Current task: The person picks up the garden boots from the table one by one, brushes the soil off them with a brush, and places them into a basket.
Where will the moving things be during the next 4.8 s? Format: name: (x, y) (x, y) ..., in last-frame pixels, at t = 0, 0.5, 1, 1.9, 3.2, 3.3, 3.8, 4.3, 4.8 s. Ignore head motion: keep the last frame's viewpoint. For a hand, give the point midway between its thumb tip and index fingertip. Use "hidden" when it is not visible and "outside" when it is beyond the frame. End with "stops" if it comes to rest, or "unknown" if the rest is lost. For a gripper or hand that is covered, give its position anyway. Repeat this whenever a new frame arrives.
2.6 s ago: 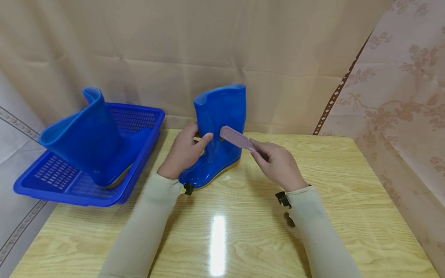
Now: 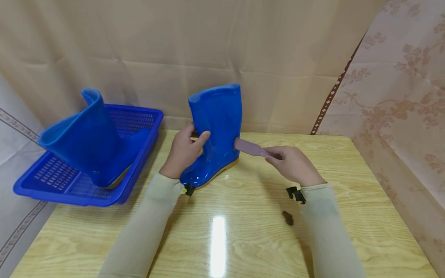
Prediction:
blue rubber boot: (216, 137) (217, 137) (218, 138) (220, 138) (228, 141) (228, 146) (230, 140) (229, 141) (229, 147)
mauve shoe brush: (256, 151) (266, 153) (270, 125) (261, 128) (286, 116) (284, 116) (276, 121) (262, 149) (261, 151)
brown soil clump: (237, 142) (245, 146) (248, 148) (248, 148) hidden hidden hidden hidden hidden
left hand: (208, 128) (208, 128) (210, 129) (211, 129) (215, 126) (215, 128) (216, 131) (213, 132) (218, 133)
right hand: (265, 154) (273, 157) (279, 143) (271, 144) (290, 134) (288, 134) (281, 138) (256, 150) (258, 154)

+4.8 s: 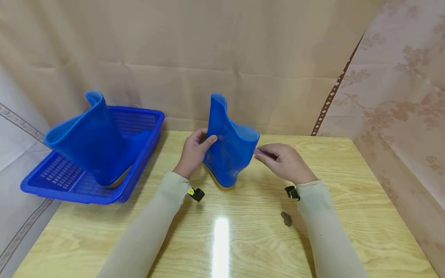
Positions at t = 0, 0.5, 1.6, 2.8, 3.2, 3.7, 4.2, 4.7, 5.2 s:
blue rubber boot: (227, 148) (218, 148) (217, 139) (212, 135) stops
mauve shoe brush: (259, 152) (247, 148) (247, 141) (242, 128) (241, 131) (242, 134) (240, 131) (234, 136) (236, 137)
left hand: (217, 134) (215, 145) (211, 140) (199, 131) (199, 130) (196, 129) stops
right hand: (255, 155) (255, 154) (256, 147) (252, 142) (248, 143) (251, 143) (248, 138) (243, 142) (244, 142)

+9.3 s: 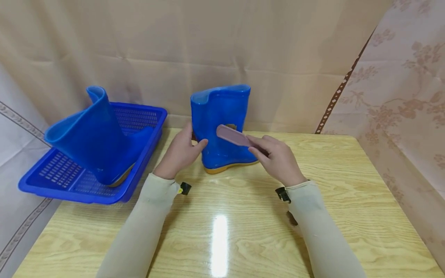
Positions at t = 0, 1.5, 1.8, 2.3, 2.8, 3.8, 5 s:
mauve shoe brush: (241, 139) (246, 142) (241, 139) (247, 144) (242, 140) (248, 144) (239, 138)
right hand: (249, 143) (253, 148) (249, 145) (254, 149) (249, 147) (255, 151) (246, 145)

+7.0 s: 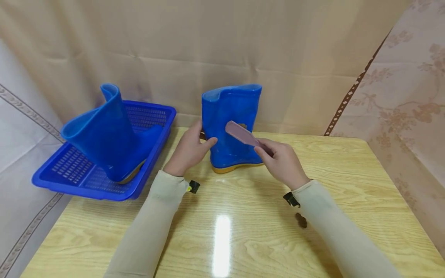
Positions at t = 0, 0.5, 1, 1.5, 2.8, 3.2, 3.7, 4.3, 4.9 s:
mauve shoe brush: (248, 137) (255, 144) (256, 139) (256, 142) (247, 137) (256, 141) (253, 142) stops

